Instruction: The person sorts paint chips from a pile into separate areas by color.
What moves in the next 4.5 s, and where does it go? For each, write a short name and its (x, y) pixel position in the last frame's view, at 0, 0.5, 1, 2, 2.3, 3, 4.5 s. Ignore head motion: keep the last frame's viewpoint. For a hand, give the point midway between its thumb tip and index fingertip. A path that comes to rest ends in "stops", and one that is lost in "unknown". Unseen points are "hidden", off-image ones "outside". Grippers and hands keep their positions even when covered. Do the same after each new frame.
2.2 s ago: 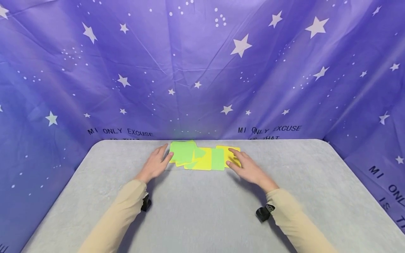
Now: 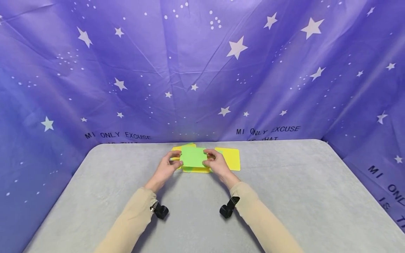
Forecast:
green paint chip: (194, 157) (200, 161) (210, 167) (234, 185) (244, 190) (254, 192) (255, 194)
left hand: (184, 158) (190, 163) (200, 170) (226, 188) (236, 192) (247, 194) (241, 195)
right hand: (206, 158) (212, 162) (222, 168) (248, 186) (257, 191) (267, 193) (265, 190)

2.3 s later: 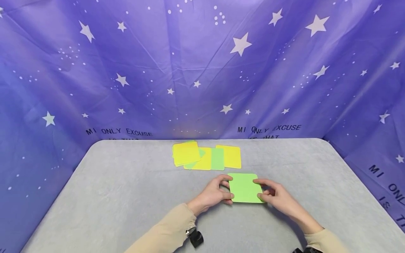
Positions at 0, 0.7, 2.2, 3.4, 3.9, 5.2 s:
green paint chip: (246, 188) (255, 190) (257, 192) stops
left hand: (237, 189) (248, 192) (242, 193) (185, 165) (176, 156) (179, 153)
right hand: (259, 189) (268, 191) (266, 188) (230, 169) (217, 159) (200, 151)

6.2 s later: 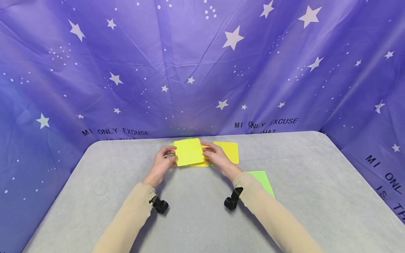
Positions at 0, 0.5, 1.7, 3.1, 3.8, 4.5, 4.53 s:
yellow paint chip: (189, 152) (195, 158) (192, 179) (173, 189) stops
left hand: (178, 153) (184, 159) (180, 180) (160, 191) (162, 188) (169, 171) (169, 170)
right hand: (205, 149) (210, 157) (207, 179) (186, 190) (187, 188) (201, 166) (202, 165)

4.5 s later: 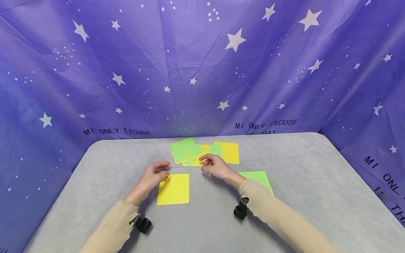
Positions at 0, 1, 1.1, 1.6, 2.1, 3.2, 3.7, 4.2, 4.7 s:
green paint chip: (185, 150) (185, 150) (186, 150) (187, 150) (188, 150) (199, 158) (208, 165) (221, 171) (236, 177)
left hand: (170, 169) (174, 151) (174, 151) (177, 153) (177, 152) (189, 160) (199, 166) (212, 172) (227, 178)
right hand: (203, 165) (204, 147) (203, 147) (201, 148) (202, 150) (210, 159) (218, 165) (231, 171) (246, 178)

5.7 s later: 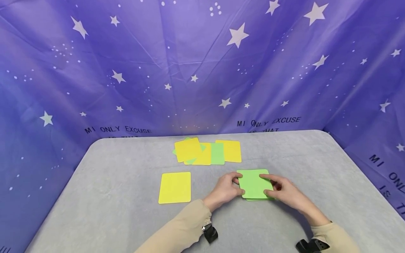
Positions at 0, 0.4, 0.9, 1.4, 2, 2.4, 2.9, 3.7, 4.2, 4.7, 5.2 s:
yellow paint chip: (189, 150) (189, 150) (189, 150) (189, 150) (189, 150) (189, 150) (189, 150) (192, 152) (197, 156) (201, 162) (202, 167)
left hand: (247, 186) (249, 184) (246, 186) (225, 177) (196, 162) (185, 156) (175, 151) (180, 153) (186, 157) (190, 163) (190, 169)
right hand: (265, 184) (266, 185) (268, 186) (252, 175) (232, 164) (220, 160) (206, 151) (207, 151) (212, 154) (215, 159) (216, 166)

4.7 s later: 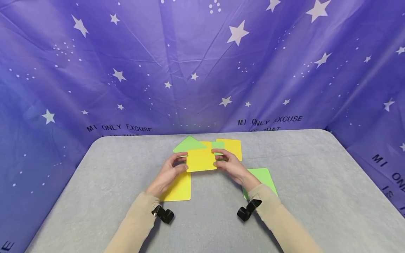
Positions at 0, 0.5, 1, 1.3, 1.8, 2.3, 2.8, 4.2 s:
yellow paint chip: (201, 160) (202, 166) (198, 171) (193, 173) (183, 177) (177, 184) (174, 185) (173, 187)
left hand: (190, 162) (190, 167) (187, 172) (182, 175) (171, 179) (166, 184) (163, 183) (171, 165)
right hand: (215, 158) (216, 165) (213, 169) (208, 170) (198, 175) (191, 183) (187, 185) (203, 166)

